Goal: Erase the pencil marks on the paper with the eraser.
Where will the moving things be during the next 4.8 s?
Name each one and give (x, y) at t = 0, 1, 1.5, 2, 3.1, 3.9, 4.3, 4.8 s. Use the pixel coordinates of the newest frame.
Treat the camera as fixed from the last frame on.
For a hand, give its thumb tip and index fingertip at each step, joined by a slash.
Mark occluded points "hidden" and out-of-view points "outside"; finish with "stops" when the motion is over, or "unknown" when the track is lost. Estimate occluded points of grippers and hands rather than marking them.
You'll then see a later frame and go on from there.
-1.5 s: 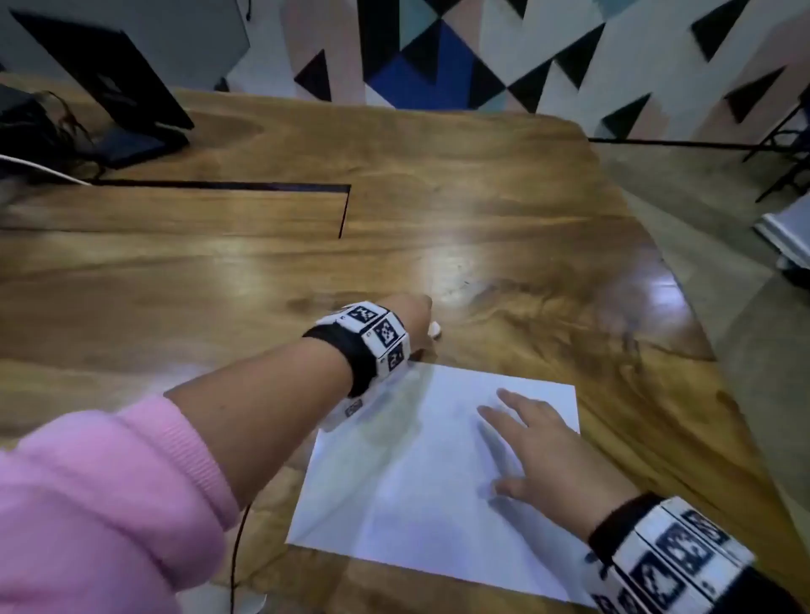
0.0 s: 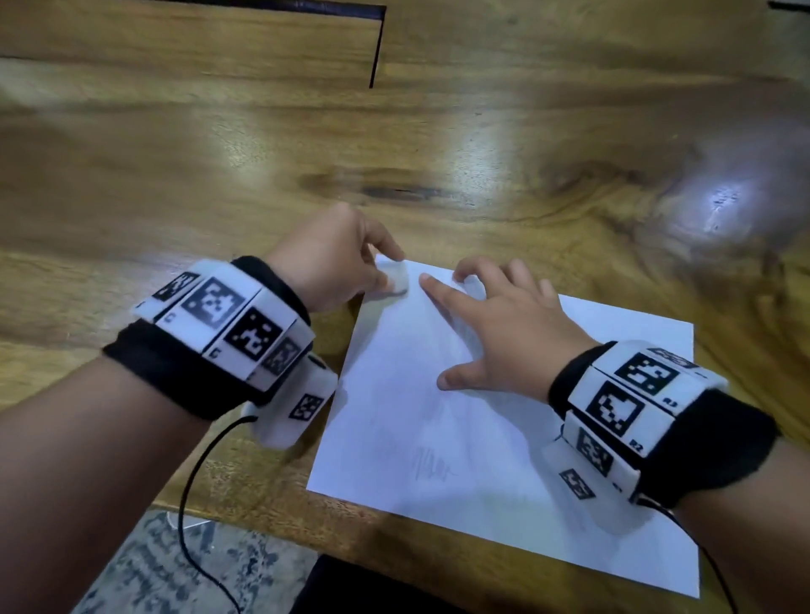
small white eraser: (394, 279) (396, 275) (385, 333) (399, 368) (383, 333) (384, 339) (398, 319) (423, 283)
left hand: (404, 281)/(404, 264) (410, 277)/(399, 270) (398, 337)/(384, 328) (412, 373)/(398, 363) (399, 337)/(379, 334) (393, 335)/(378, 339) (399, 320)/(397, 311) (430, 285)/(421, 276)
right hand: (429, 382)/(418, 270) (429, 382)/(417, 269) (430, 381)/(418, 269) (430, 381)/(418, 269) (431, 379)/(419, 269) (428, 381)/(419, 267) (448, 386)/(437, 277) (448, 386)/(437, 276)

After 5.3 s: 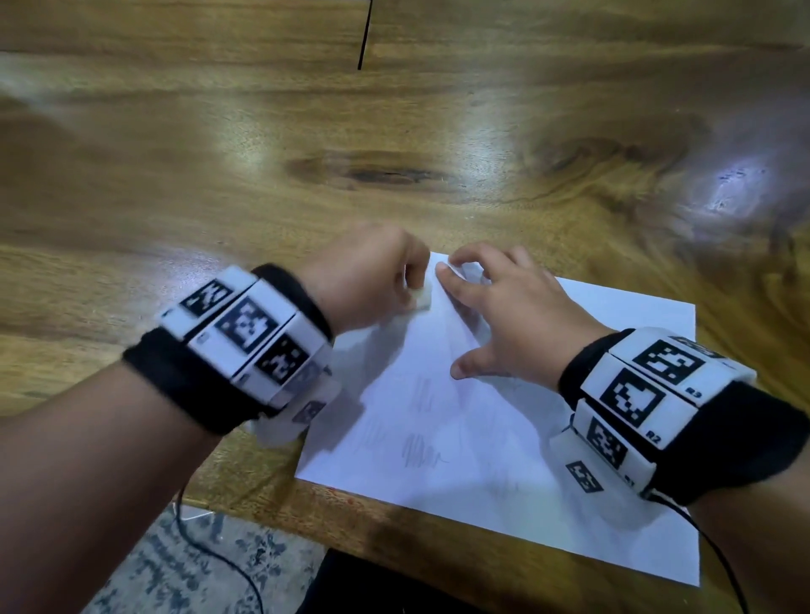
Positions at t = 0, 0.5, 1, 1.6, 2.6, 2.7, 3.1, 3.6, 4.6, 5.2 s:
small white eraser: (420, 297) (410, 356) (422, 310) (415, 363) (409, 347) (415, 326) (427, 340) (423, 299) (378, 325) (350, 410)
left hand: (414, 294)/(414, 293) (419, 358)/(406, 352) (430, 311)/(421, 306) (424, 360)/(406, 357) (410, 349)/(403, 337) (424, 330)/(414, 320) (435, 336)/(428, 328) (430, 299)/(426, 297) (383, 326)/(374, 321) (364, 410)/(337, 412)
right hand: (441, 373)/(429, 261) (443, 373)/(429, 263) (441, 375)/(430, 264) (443, 373)/(431, 262) (441, 372)/(434, 258) (442, 372)/(434, 258) (441, 373)/(434, 258) (441, 373)/(434, 260) (433, 383)/(415, 270) (433, 382)/(415, 269)

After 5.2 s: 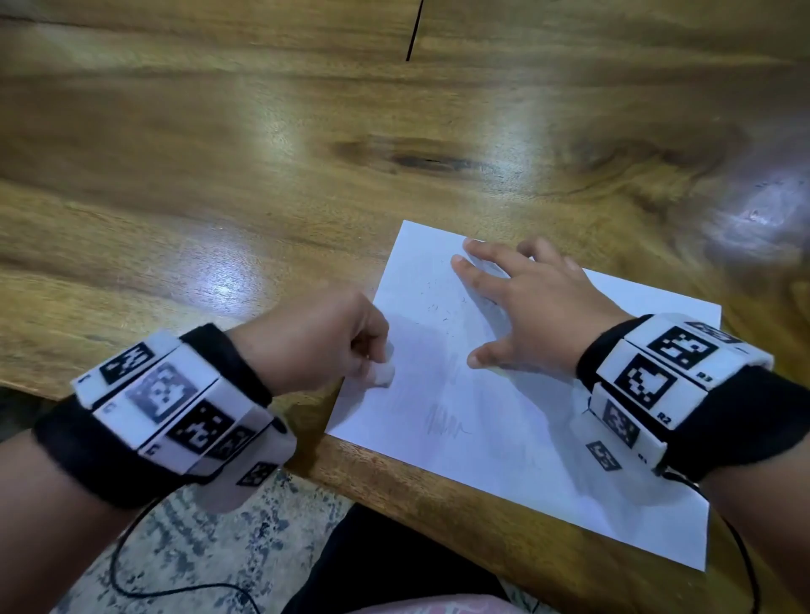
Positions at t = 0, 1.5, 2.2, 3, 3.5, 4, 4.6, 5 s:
small white eraser: (382, 373) (393, 304) (405, 326) (412, 359) (400, 343) (405, 374) (438, 306) (448, 312)
left hand: (394, 376)/(371, 373) (400, 301)/(386, 302) (415, 331)/(401, 328) (418, 355)/(397, 356) (407, 345)/(396, 334) (410, 377)/(391, 378) (443, 306)/(434, 302) (449, 313)/(442, 311)
right hand: (459, 357)/(449, 251) (462, 357)/(450, 252) (461, 358)/(451, 251) (462, 359)/(452, 252) (461, 364)/(451, 253) (461, 374)/(453, 251) stops

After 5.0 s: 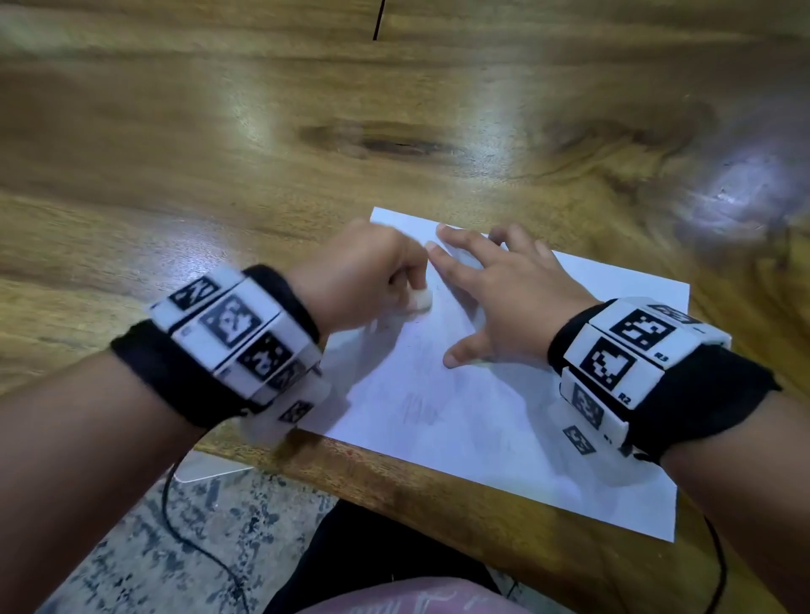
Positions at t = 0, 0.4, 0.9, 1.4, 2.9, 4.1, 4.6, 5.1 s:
small white eraser: (420, 300) (425, 320) (416, 304) (401, 305) (370, 349) (351, 395) (344, 391) (379, 414)
left hand: (421, 301)/(414, 299) (426, 319)/(421, 320) (417, 303)/(415, 296) (403, 301)/(396, 299) (381, 354)/(369, 349) (361, 396)/(338, 400) (353, 388)/(324, 402) (393, 415)/(363, 415)

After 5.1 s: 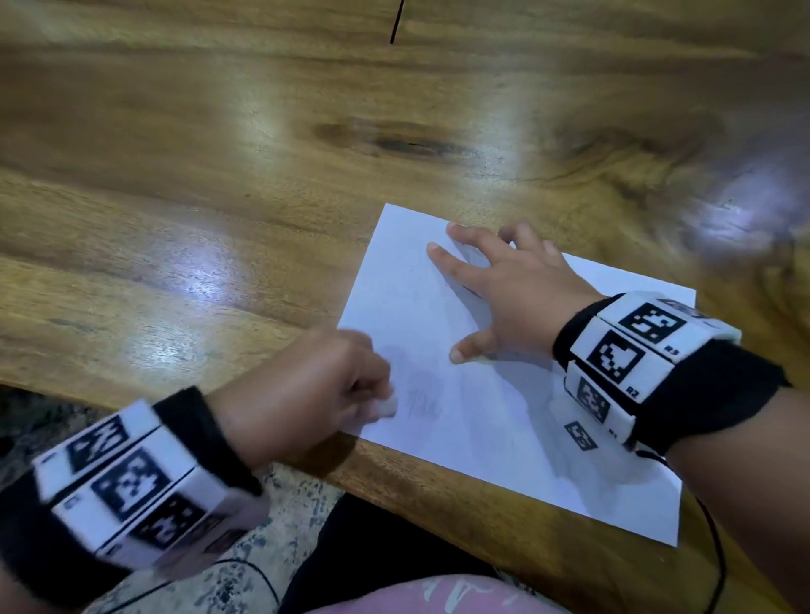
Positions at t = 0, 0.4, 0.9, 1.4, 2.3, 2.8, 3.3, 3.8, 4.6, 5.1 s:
small white eraser: (385, 405) (383, 409) (383, 393) (424, 384) (423, 362) (437, 358) (422, 414) (434, 320) (384, 307) (438, 252)
white sheet of paper: (508, 362) (508, 362) (508, 362) (508, 362) (508, 362) (508, 362) (508, 362) (511, 362) (476, 361) (474, 360)
left hand: (398, 406)/(369, 406) (391, 411)/(373, 404) (396, 394)/(379, 387) (431, 380)/(424, 381) (433, 365)/(420, 360) (446, 360)/(434, 357) (439, 415)/(427, 402) (430, 321)/(441, 307) (398, 305)/(409, 299) (447, 250)/(447, 241)
right hand: (444, 354)/(427, 241) (445, 354)/(428, 240) (444, 353)/(427, 240) (445, 354)/(428, 241) (445, 353)/(428, 242) (444, 353)/(427, 241) (505, 363)/(513, 243) (479, 374)/(487, 253) (489, 370)/(522, 248) (459, 366)/(465, 253)

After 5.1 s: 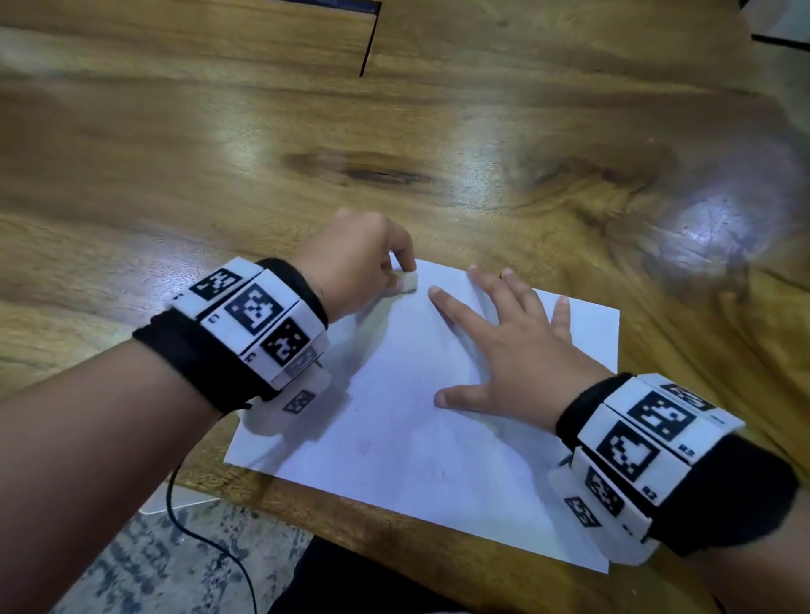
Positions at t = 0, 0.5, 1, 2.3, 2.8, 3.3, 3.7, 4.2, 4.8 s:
small white eraser: (405, 281) (389, 324) (390, 335) (383, 362) (411, 306) (413, 289) (406, 298) (390, 362) (379, 401)
left hand: (413, 279)/(414, 270) (385, 321)/(390, 315) (379, 327)/(390, 328) (383, 358)/(383, 356) (408, 306)/(413, 304) (417, 286)/(413, 283) (411, 295)/(407, 290) (397, 357)/(374, 359) (390, 398)/(378, 392)

